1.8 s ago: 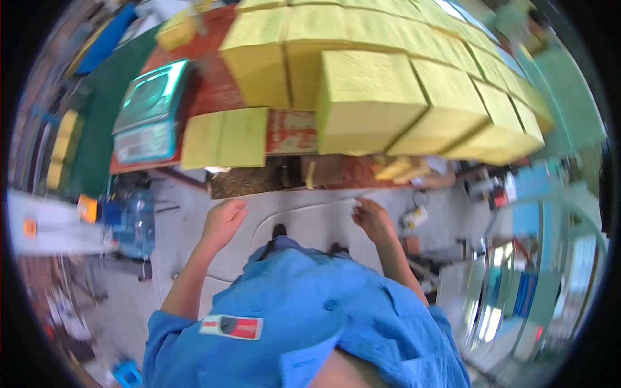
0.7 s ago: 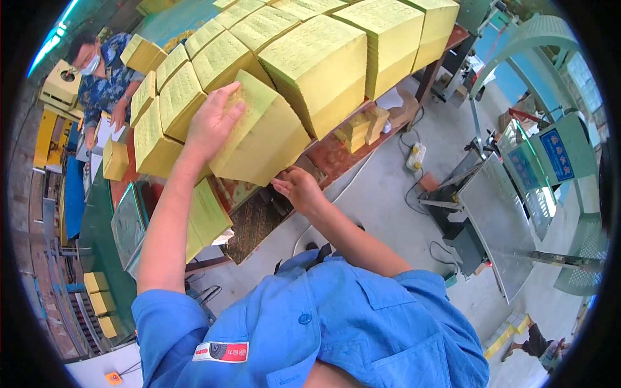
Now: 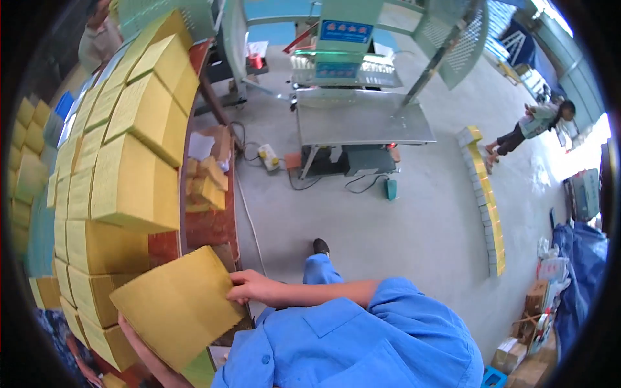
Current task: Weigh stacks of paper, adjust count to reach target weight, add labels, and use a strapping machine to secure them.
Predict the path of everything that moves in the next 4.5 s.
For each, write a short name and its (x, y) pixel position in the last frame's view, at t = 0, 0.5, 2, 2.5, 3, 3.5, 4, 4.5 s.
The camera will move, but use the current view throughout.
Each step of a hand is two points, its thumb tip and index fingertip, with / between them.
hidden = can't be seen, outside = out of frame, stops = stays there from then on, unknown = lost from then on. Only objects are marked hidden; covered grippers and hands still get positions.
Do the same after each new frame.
thick yellow paper stack: (180, 306) (307, 192) (362, 125) (364, 123) stops
left hand: (125, 324)/(127, 304) (286, 215)/(273, 197) (326, 113)/(333, 120) (331, 111)/(334, 119) stops
right hand: (229, 296)/(223, 293) (367, 189)/(358, 184) (405, 113)/(398, 115) (406, 117)/(400, 115) (409, 121)/(403, 119) (405, 115)/(400, 113) (401, 119)/(398, 114) (398, 120)/(394, 112)

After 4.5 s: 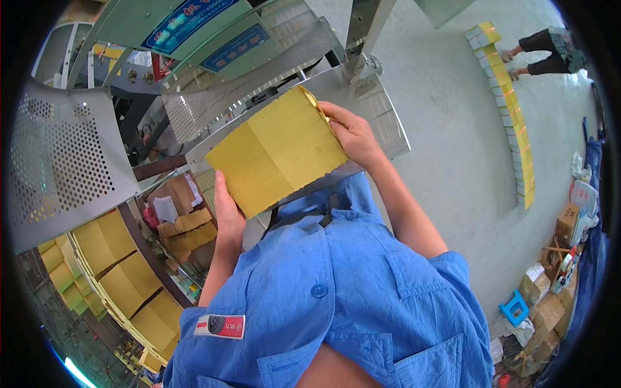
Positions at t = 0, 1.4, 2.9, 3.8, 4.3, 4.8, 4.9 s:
thick yellow paper stack: (277, 151) (305, 101) (292, 106) stops
bunch of white label sheets: (165, 210) (165, 210) (165, 210) (169, 196) (213, 240) (225, 278) (233, 299)
left hand: (217, 173)/(235, 162) (247, 116)/(264, 109) (217, 256)/(223, 253) (178, 204)/(172, 202) (204, 242)/(200, 234) (252, 293)/(233, 287) (241, 310)/(229, 311)
right hand: (330, 124)/(321, 105) (378, 76)/(369, 76) (292, 226)/(289, 229) (266, 258)/(265, 257) (217, 243)/(221, 236) (247, 273)/(237, 269) (243, 286)/(236, 281)

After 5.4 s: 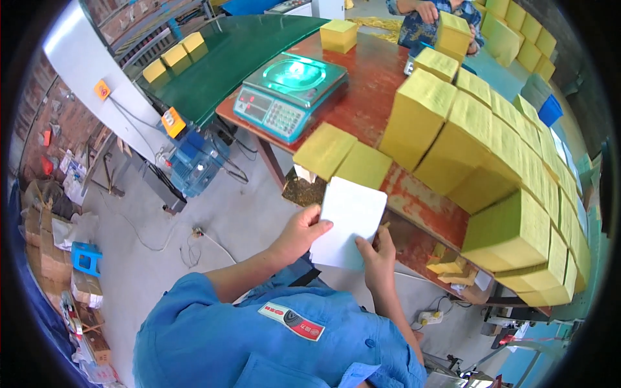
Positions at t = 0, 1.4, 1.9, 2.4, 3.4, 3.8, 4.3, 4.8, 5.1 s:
bunch of white label sheets: (347, 223) (283, 44) (276, 38) stops
white label sheet: hidden hidden (298, 69) (293, 69) (296, 79) (301, 79) (304, 87) (309, 101) (308, 113)
left hand: (330, 223)/(331, 222) (304, 81)/(302, 79) (285, 64)/(287, 66) (289, 65)/(290, 73) (298, 74)/(298, 78) (302, 82)/(301, 82) (293, 75)/(293, 70) (304, 88)/(296, 90) (303, 93)/(295, 99)
right hand: (358, 240)/(364, 228) (340, 82)/(343, 82) (339, 89)/(344, 89) (299, 75)/(305, 67) (296, 82)/(306, 77) (309, 87)/(308, 87) (328, 93)/(326, 94) (331, 100)/(329, 107) (330, 110)/(327, 121)

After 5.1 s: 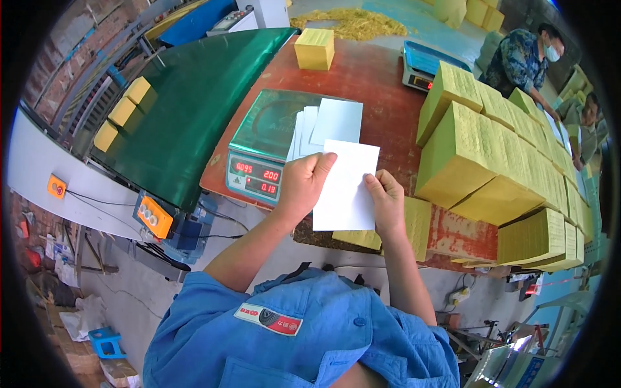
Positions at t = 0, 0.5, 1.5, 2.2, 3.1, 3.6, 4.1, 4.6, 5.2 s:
white label sheet: (345, 185) (340, 158) (307, 158) (280, 168) (442, 385) (489, 376) (491, 370) hidden hidden
white label sheet: (339, 121) (339, 121) (339, 121) (360, 111) outside outside outside outside outside
left hand: (335, 163)/(324, 171) (344, 188)/(336, 174) (289, 171)/(291, 176) (248, 168)/(252, 159) (449, 374)/(452, 373) (497, 372)/(496, 367) (496, 370)/(497, 365) (492, 377)/(488, 376) (494, 368)/(489, 370)
right hand: (369, 175)/(368, 189) (352, 172)/(348, 176) (360, 153)/(361, 154) (368, 130)/(369, 133) outside outside outside outside outside

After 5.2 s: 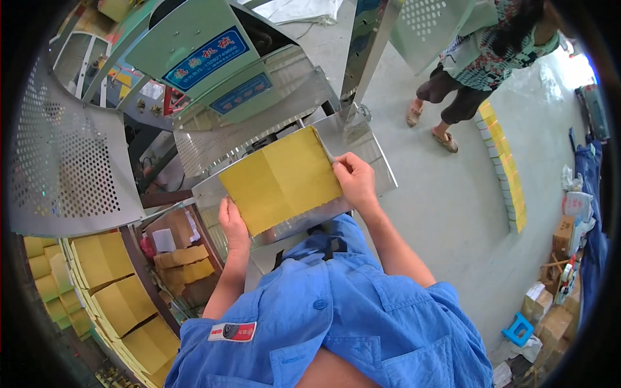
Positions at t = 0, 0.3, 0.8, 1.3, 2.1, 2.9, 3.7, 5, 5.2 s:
thick yellow paper stack: (281, 180) (283, 180) (283, 182) (285, 180) (288, 177) (286, 158) (281, 126) (280, 129) (272, 164)
left hand: (230, 198)/(240, 198) (229, 199)/(238, 199) (234, 200)/(240, 200) (235, 193)/(239, 188) (231, 193)/(241, 181) (236, 179)/(245, 165) (246, 144)/(244, 132) (246, 142)/(252, 134) (237, 180)/(247, 172)
right hand: (337, 164)/(337, 165) (342, 158)/(341, 157) (341, 157)/(336, 159) (343, 153)/(337, 152) (333, 154)/(328, 153) (331, 132)/(321, 124) (325, 102)/(311, 99) (323, 108)/(327, 101) (313, 138)/(304, 135)

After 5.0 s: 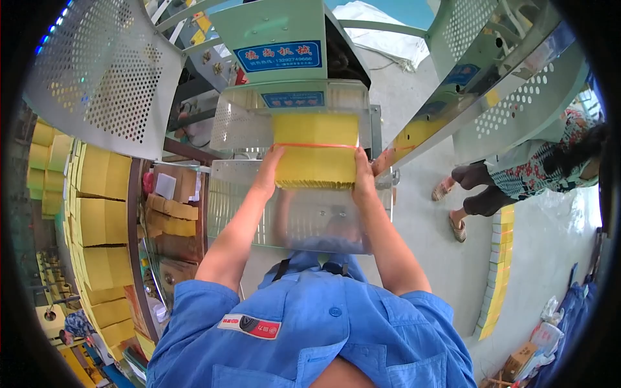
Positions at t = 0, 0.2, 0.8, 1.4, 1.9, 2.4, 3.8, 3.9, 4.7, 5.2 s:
thick yellow paper stack: (315, 149) (292, 177) (288, 204) (274, 203) (282, 205) (315, 267) (494, 284) (496, 280) (509, 212) (500, 197)
white label sheet: hidden hidden hidden (270, 203) (273, 202) (309, 265) (495, 273) (496, 271) hidden hidden
left hand: (280, 147)/(289, 141) (255, 175)/(268, 172) (226, 185)/(242, 190) (247, 202)/(250, 170) (254, 167)/(265, 142) (336, 256)/(344, 232) (510, 255)/(503, 250) (509, 252)/(502, 248) (507, 196)/(506, 200) (498, 187)/(497, 192)
right hand: (361, 150)/(368, 145) (339, 173)/(332, 166) (349, 198)/(341, 198) (332, 211)/(329, 206) (320, 226)/(320, 226) (350, 264)/(336, 250) (508, 291)/(502, 290) (511, 287)/(505, 287) (523, 209)/(521, 212) (513, 193)/(512, 194)

